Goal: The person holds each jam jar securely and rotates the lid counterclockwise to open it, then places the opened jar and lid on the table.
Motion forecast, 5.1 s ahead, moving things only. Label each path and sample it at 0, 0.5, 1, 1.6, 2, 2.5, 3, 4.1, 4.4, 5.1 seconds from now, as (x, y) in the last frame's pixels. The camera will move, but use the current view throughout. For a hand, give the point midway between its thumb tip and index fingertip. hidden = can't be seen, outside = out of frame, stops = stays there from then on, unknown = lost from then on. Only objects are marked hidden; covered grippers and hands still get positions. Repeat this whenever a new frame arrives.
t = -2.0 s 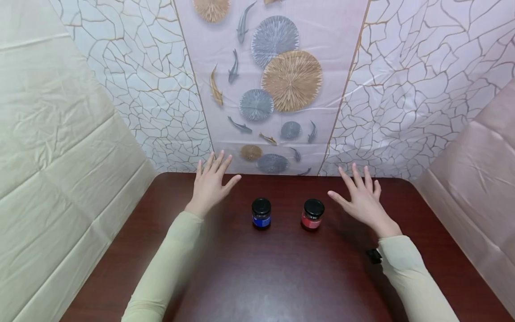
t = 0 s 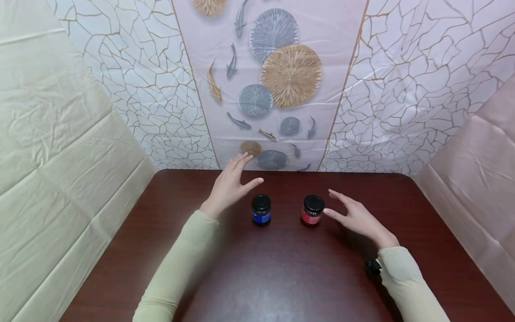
glass jam jar with red label: (312, 213) (312, 213) (312, 212) (312, 212) (312, 212) (312, 212) (312, 212) (317, 205) (320, 199) (329, 181)
black jar lid with white inside: (314, 203) (314, 203) (314, 203) (314, 202) (314, 203) (314, 202) (315, 203) (318, 196) (321, 189) (333, 171)
left hand: (263, 168) (266, 171) (271, 175) (273, 177) (274, 178) stops
right hand: (331, 199) (323, 206) (315, 210) (315, 212) (315, 210) (314, 211) (313, 212) (317, 206) (319, 199) (330, 183)

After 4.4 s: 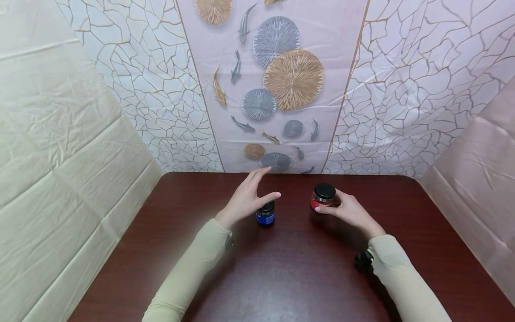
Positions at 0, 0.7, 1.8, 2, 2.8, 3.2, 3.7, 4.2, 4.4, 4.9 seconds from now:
glass jam jar with red label: (323, 200) (332, 183) (329, 176) (328, 175) (324, 176) (317, 183) (307, 188) (303, 192) (303, 194) (301, 199)
black jar lid with white inside: (324, 191) (336, 172) (330, 163) (328, 162) (320, 164) (313, 169) (302, 176) (297, 181) (297, 183) (293, 188)
left hand: (280, 180) (280, 182) (276, 178) (275, 179) (275, 181) (277, 183) (280, 185) (289, 183) (294, 183) (301, 188)
right hand: (323, 201) (332, 184) (328, 176) (328, 175) (324, 180) (319, 186) (310, 193) (304, 197) (303, 198) (300, 203)

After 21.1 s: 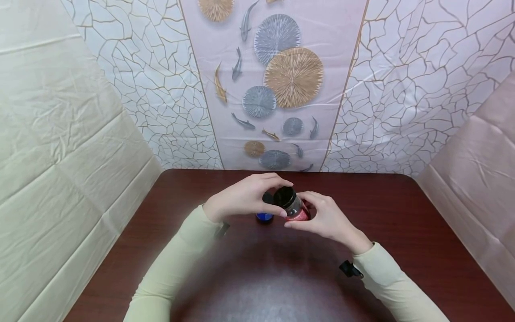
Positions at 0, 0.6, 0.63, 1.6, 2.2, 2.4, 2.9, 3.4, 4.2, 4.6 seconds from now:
black jar lid with white inside: (284, 196) (281, 193) (281, 193) (278, 183) (265, 172) (260, 167) (240, 157) (228, 157) (222, 162) (221, 166)
left hand: (293, 200) (291, 197) (290, 197) (285, 187) (273, 176) (268, 171) (248, 160) (236, 160) (230, 162) (230, 166)

